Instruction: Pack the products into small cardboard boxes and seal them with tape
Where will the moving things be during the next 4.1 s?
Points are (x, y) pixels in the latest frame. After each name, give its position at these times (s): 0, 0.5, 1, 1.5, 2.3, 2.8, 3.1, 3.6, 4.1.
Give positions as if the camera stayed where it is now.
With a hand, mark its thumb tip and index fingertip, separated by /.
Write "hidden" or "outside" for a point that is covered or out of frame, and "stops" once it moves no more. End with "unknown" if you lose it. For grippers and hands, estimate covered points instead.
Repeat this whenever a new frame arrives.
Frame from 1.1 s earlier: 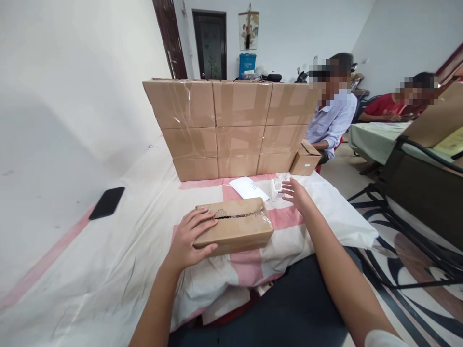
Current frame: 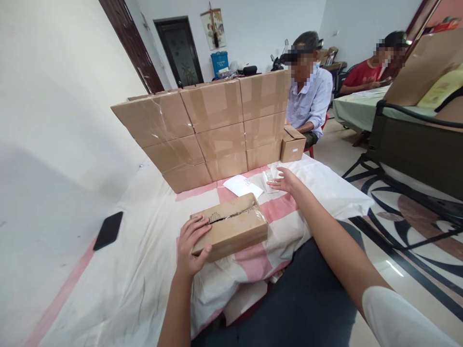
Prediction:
right hand: (276, 169)/(276, 173) (270, 177)/(274, 175) (270, 179)/(276, 175) (269, 179)/(277, 178) (275, 175)/(277, 179) (273, 177)/(278, 182) (269, 182)/(274, 190) (269, 183)/(271, 187) (271, 182)/(272, 186)

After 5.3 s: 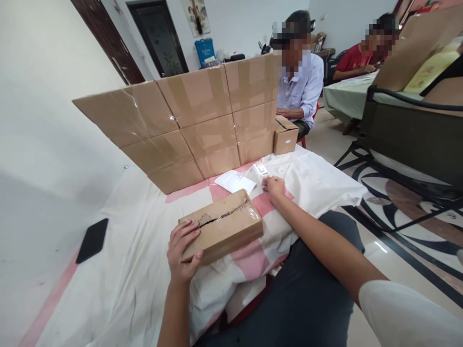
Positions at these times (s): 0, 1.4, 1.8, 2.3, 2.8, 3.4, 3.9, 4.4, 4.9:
closed brown cardboard box: (221, 227) (221, 227) (220, 222) (220, 221) (223, 222) (221, 222) (221, 221) (209, 232) (205, 234)
clear tape strip: hidden (246, 199) (227, 208) (228, 201) (231, 197) (230, 198) (223, 201) hidden hidden
left hand: (201, 248)/(200, 233) (242, 206)/(249, 205) (213, 205)/(209, 212) (232, 198)/(216, 199) (235, 196)/(220, 193) (231, 201)/(223, 185) (221, 193)/(215, 192) (217, 216)/(209, 194) (203, 212)/(199, 200)
right hand: (264, 178)/(271, 182) (256, 205)/(258, 214) (244, 199)/(235, 185) (244, 197)/(234, 189) (243, 197)/(233, 189) (243, 198)/(233, 191) (243, 199)/(234, 194) (233, 212)/(224, 201) (246, 189)/(245, 180)

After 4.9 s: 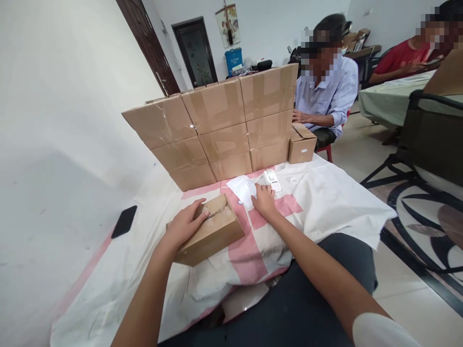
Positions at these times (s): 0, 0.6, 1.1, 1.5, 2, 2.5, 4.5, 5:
closed brown cardboard box: (208, 232) (212, 235) (212, 235) (212, 235) (212, 235) (212, 235) (225, 231) (223, 230)
white paper sheet: (243, 190) (244, 186) (258, 185) (260, 184) (246, 196) stops
clear tape strip: hidden hidden hidden hidden (237, 200) (247, 205) (244, 223) (241, 223)
left hand: (208, 211)/(206, 200) (235, 193)/(235, 181) (260, 185)/(260, 182) (259, 183)/(260, 183) (239, 183)/(237, 185) (244, 203)/(241, 202) (247, 220)/(249, 210) (251, 220)/(251, 213)
right hand: (253, 195)/(254, 186) (262, 191)/(252, 180) (268, 186)/(261, 174) (270, 186)/(262, 173) (263, 194)/(261, 176) (251, 208)/(255, 215) unknown

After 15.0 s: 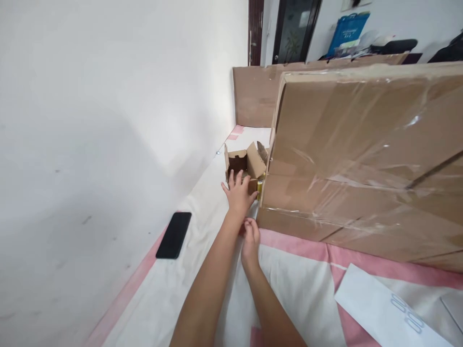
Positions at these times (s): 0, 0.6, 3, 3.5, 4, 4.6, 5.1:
open brown cardboard box: (242, 169) (208, 188) hidden outside outside hidden hidden
yellow product box: (260, 191) (260, 191) hidden outside hidden outside outside
left hand: (254, 190)/(251, 177) (225, 208)/(209, 200) unknown
right hand: (246, 222)/(242, 224) (242, 225)/(244, 210) unknown

